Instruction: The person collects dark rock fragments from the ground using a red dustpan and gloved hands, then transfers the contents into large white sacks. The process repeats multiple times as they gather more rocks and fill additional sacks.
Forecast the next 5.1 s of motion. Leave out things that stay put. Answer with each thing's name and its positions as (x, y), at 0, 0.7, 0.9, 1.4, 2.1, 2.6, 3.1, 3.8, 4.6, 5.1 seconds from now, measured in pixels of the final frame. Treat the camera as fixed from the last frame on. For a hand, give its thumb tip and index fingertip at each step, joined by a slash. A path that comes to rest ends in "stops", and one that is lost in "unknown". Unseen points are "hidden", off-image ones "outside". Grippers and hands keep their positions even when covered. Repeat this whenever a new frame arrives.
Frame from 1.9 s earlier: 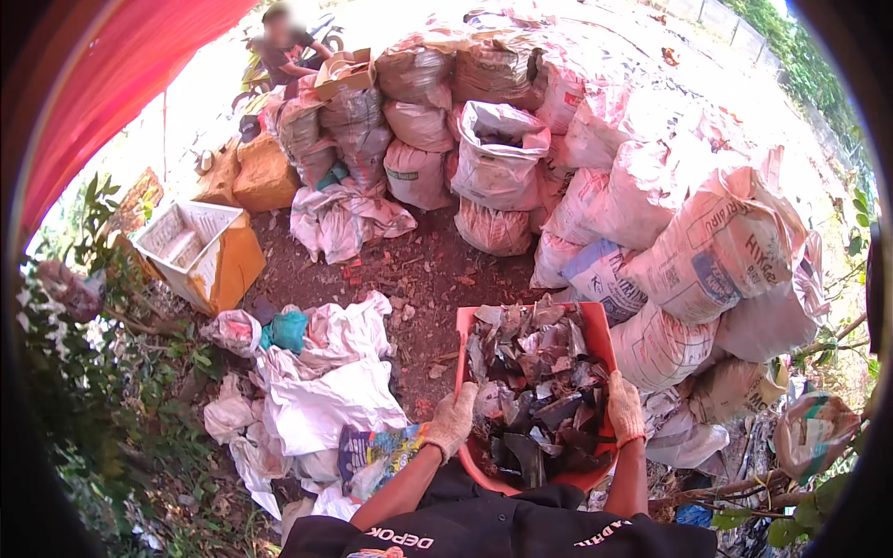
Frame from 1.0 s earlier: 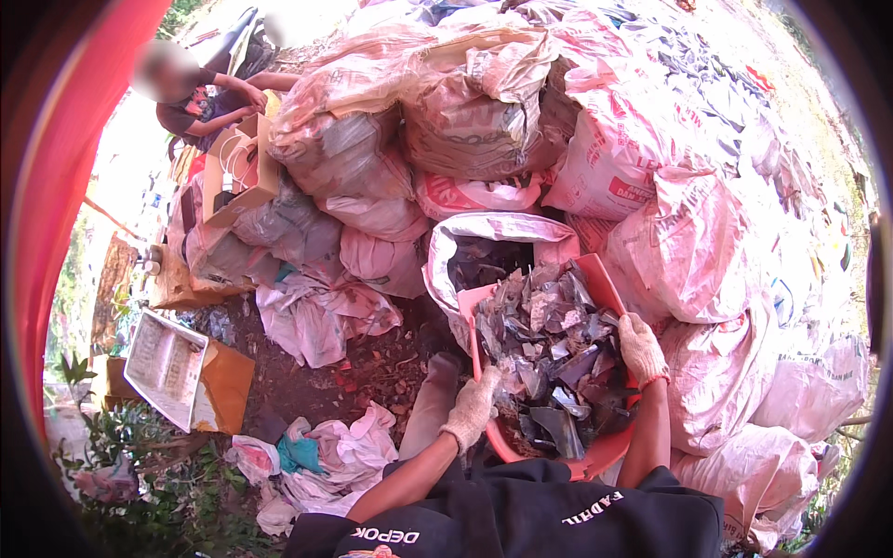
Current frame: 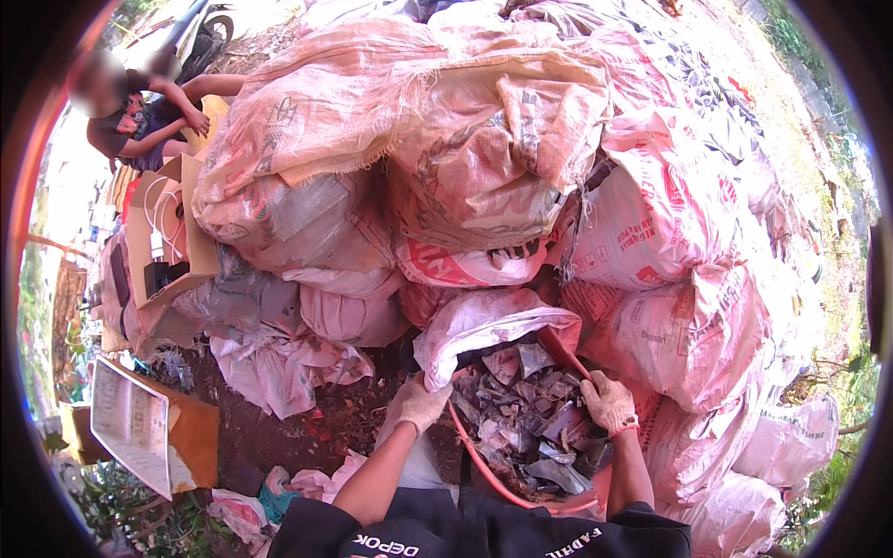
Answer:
red plastic dustpan: (527, 418) (530, 436) (548, 450) (594, 419) (612, 521) hidden hidden hidden hidden outside
white sack with rolled rim: (488, 324) (480, 332) (495, 340) (452, 352) (463, 352) (484, 359) (539, 401) (546, 367) (502, 332) (486, 339)
load of dark fragments: (527, 418) (530, 429) (548, 442) (573, 409) (480, 369) (485, 371) hidden hidden hidden hidden
left hand: (449, 386)/(432, 378) (574, 342)/(570, 334) (561, 384)/(562, 349) (477, 407)/(468, 406) (435, 368)/(425, 371) (414, 411)/(413, 388) (496, 467)/(491, 449) (416, 375)/(422, 374) (561, 335)/(538, 303) (479, 489)/(458, 483)
right hand: (586, 382)/(592, 382) (572, 361)/(573, 355) (580, 360)/(580, 348) (638, 326)/(623, 321) (701, 492)/(710, 493) (584, 438)/(597, 429) (615, 381)/(616, 374) (696, 350)/(698, 328) (538, 281)/(542, 272) (579, 291)/(586, 280)

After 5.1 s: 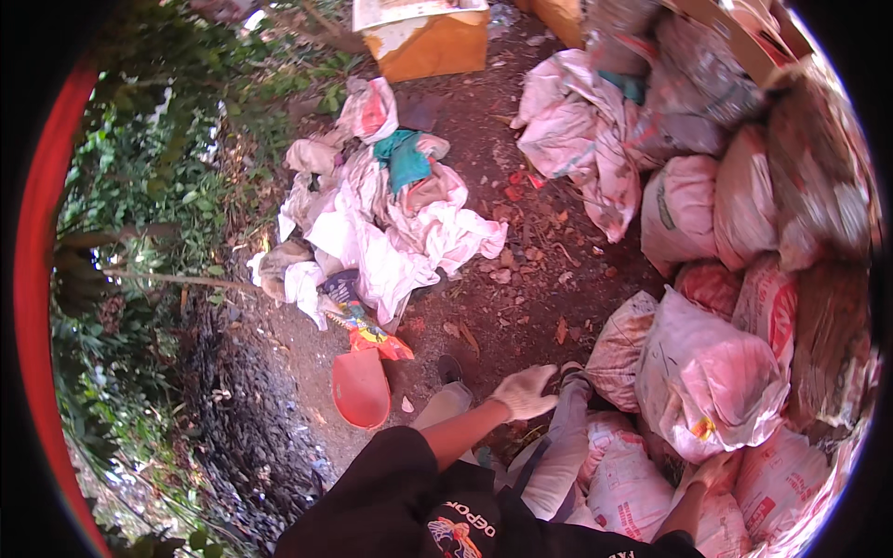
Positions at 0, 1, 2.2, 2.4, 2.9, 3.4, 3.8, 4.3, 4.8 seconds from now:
empty white sack with red print: (453, 230) (453, 230) (375, 306) (321, 368) (298, 406) (359, 404) (323, 414) (326, 391) (289, 359)
left hand: (552, 400)/(549, 372) (377, 402)/(384, 406) (326, 370)/(333, 368) (308, 396)/(299, 381) (303, 432)/(291, 419) (336, 446)/(332, 442) (298, 466)/(298, 467) (324, 461)/(323, 462) (265, 421)/(273, 411)
right hand: (732, 446)/(732, 448) (413, 288)/(429, 284) (335, 353)/(346, 345) (292, 423)/(293, 414) (296, 434)/(296, 430) (366, 370)/(360, 363) (295, 370)/(290, 362) (284, 346)/(283, 350) (249, 301)/(254, 310)

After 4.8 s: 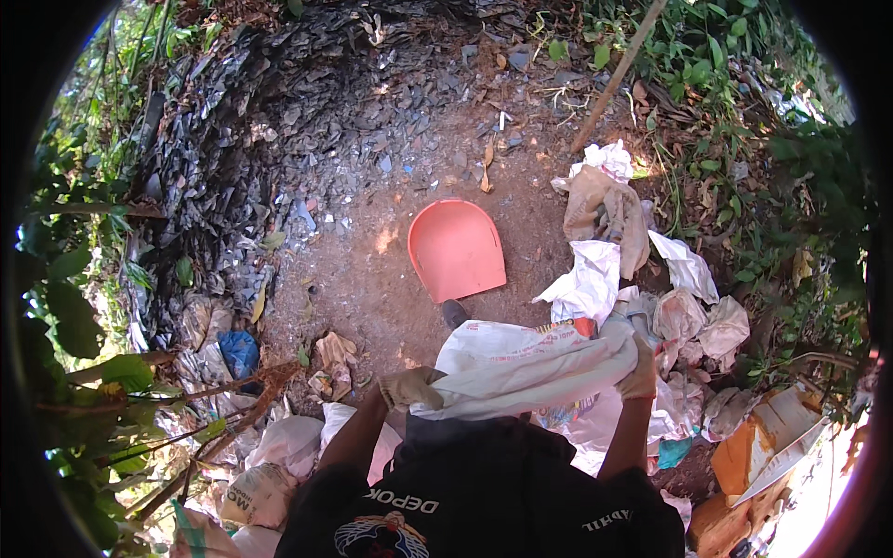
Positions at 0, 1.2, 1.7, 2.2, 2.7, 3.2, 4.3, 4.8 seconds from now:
red plastic dustpan: (455, 250) (455, 250) (454, 250) (469, 211) (426, 108) (425, 109) (411, 78) (411, 78)
empty white sack with red print: (527, 365) (398, 208) (307, 188) (342, 151) stops
left hand: (436, 403)/(451, 388) (326, 208)/(322, 206) (288, 210)/(276, 218) (350, 206)/(347, 213) (346, 219)/(346, 220) (364, 157)/(359, 160) (399, 50)/(399, 50) (394, 64)/(394, 66)
right hand: (635, 338)/(618, 336) (474, 195)/(476, 195) (452, 232)/(456, 228) (512, 193)/(516, 197) (428, 134)/(431, 138) (445, 126)/(454, 133) (415, 35)/(417, 38) (417, 39)/(420, 41)

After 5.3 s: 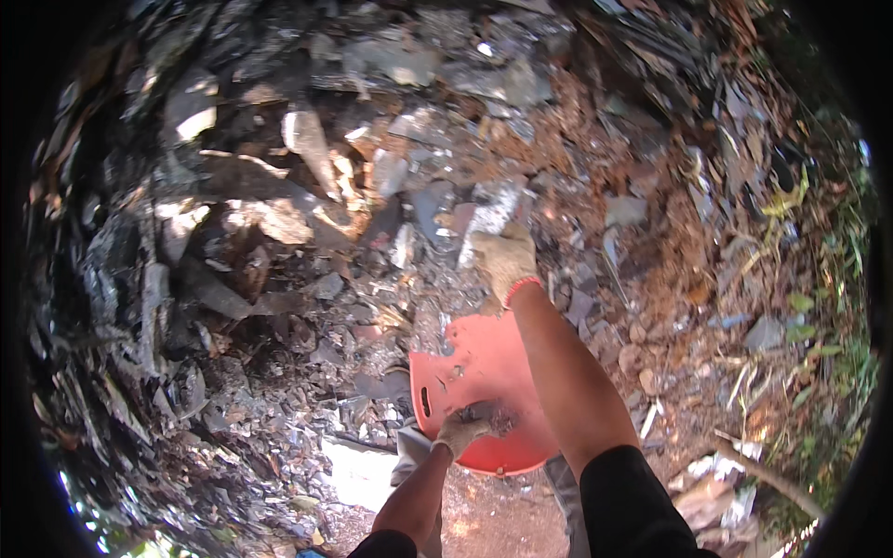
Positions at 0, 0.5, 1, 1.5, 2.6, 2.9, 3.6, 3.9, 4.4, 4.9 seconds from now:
red plastic dustpan: (486, 395) (507, 386) (499, 386) (485, 398) stops
small hammer: hidden hidden hidden (616, 454) (479, 431) (489, 438) (449, 451) (490, 421) (507, 381) (539, 415)
flat grey shard: (493, 216) (480, 388) (494, 398) (494, 398) hidden hidden hidden hidden hidden hidden
pointed dark shard: hidden hidden hidden (484, 434) (432, 474) (465, 431) hidden hidden hidden hidden
long dark shard: hidden hidden hidden hidden hidden hidden (323, 222) (323, 222) (377, 229) (511, 381)
left hand: (489, 422)/(477, 402) (424, 412)/(413, 399) (477, 417)/(447, 389) (474, 448)/(465, 442) (434, 492)/(437, 494) (478, 481)/(463, 467) (410, 445)/(410, 443) (381, 302)/(363, 294) (404, 260)/(397, 254) (507, 426)/(509, 425)
right hand: (472, 237)/(479, 231) (512, 398)/(508, 388) (605, 437)/(609, 434) (631, 456)/(620, 473) (492, 440)/(494, 450) (508, 454)/(510, 456) (483, 460)/(499, 456) (504, 458)/(513, 451) (518, 427)/(522, 418) (518, 453)/(529, 447)

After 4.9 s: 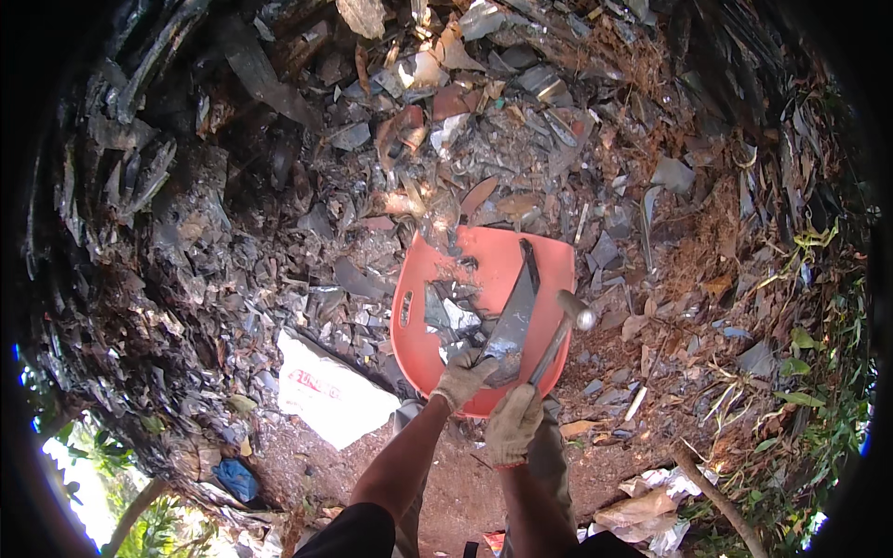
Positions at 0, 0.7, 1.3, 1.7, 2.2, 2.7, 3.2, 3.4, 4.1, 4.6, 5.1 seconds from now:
small hammer: (557, 342) (532, 265) (533, 328) (515, 339) (504, 321) (508, 314) (502, 304) (502, 304) hidden hidden (553, 346)
long dark shard: (512, 314) (464, 345) hidden hidden hidden hidden hidden hidden hidden hidden hidden
large dusty slab: hidden hidden hidden hidden hidden (505, 68) (535, 64) (514, 85) (463, 115) (422, 210) (437, 268)
left hand: (493, 362)/(494, 362) (462, 367)/(445, 346) (472, 14)/(477, 30) outside/(435, 30) (478, 4)/(454, 57) (500, 35)/(478, 55) (538, 53)/(528, 72) (501, 74)/(497, 87) (474, 199)/(472, 200) (416, 338)/(406, 311) (405, 376)/(406, 363)
right hand: (505, 391)/(518, 388) (522, 307)/(521, 314) (514, 363)/(507, 387) (490, 373)/(492, 388) (481, 358)/(479, 375) (514, 340)/(521, 340) (645, 54)/(638, 70) (616, 96)/(612, 112) (529, 209)/(502, 227) (471, 336)/(482, 322) (540, 387)/(537, 386)

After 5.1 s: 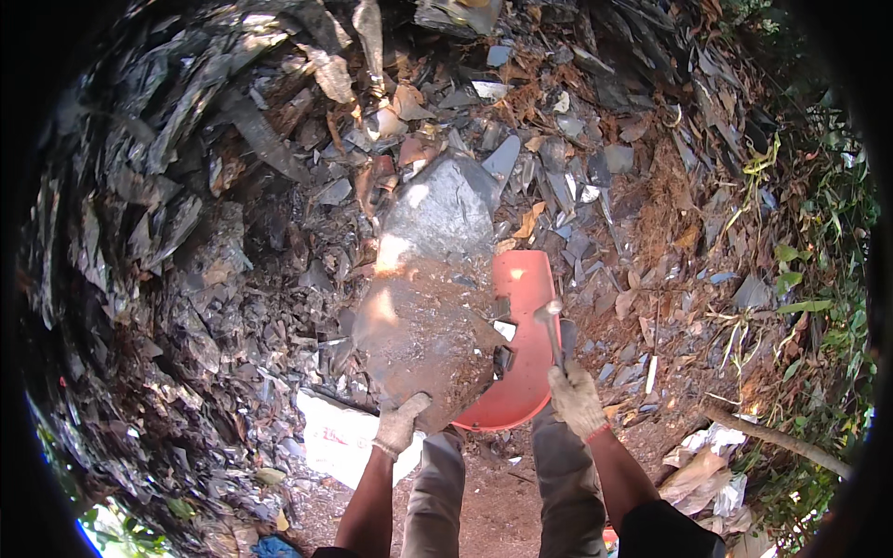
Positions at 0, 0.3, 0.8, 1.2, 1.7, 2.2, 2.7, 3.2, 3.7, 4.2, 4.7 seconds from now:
small hammer: (553, 335) (520, 276) (454, 308) (465, 331) (487, 351) (478, 347) (494, 308) (500, 384) (515, 367) (528, 316) (516, 366)
large dusty slab: (430, 296) (443, 333) (444, 401) (452, 408) (457, 414) (441, 411) (450, 388) (480, 347) hidden hidden hidden
dusty grey broken shard: hidden hidden (391, 349) (391, 349) (391, 349) (391, 349) (391, 349) (391, 349) (380, 339) (397, 349) (481, 385)
left hand: (425, 400)/(423, 390) (448, 419)/(447, 417) (446, 430)/(447, 429) (460, 433)/(454, 430) (462, 440)/(457, 434) (447, 441)/(442, 436) (463, 408)/(452, 409) (440, 382)/(399, 361) (402, 367)/(361, 345) (422, 369)/(410, 379) (507, 377)/(503, 396)
right hand: (553, 376)/(549, 377) (516, 311)/(517, 295) (475, 328)/(488, 323) (486, 351)/(503, 349) (505, 360)/(522, 358) (503, 360)/(518, 358) (505, 333)/(521, 337) (525, 389)/(538, 380) (536, 383)/(554, 377) (552, 323)/(572, 313) (530, 381)/(547, 385)

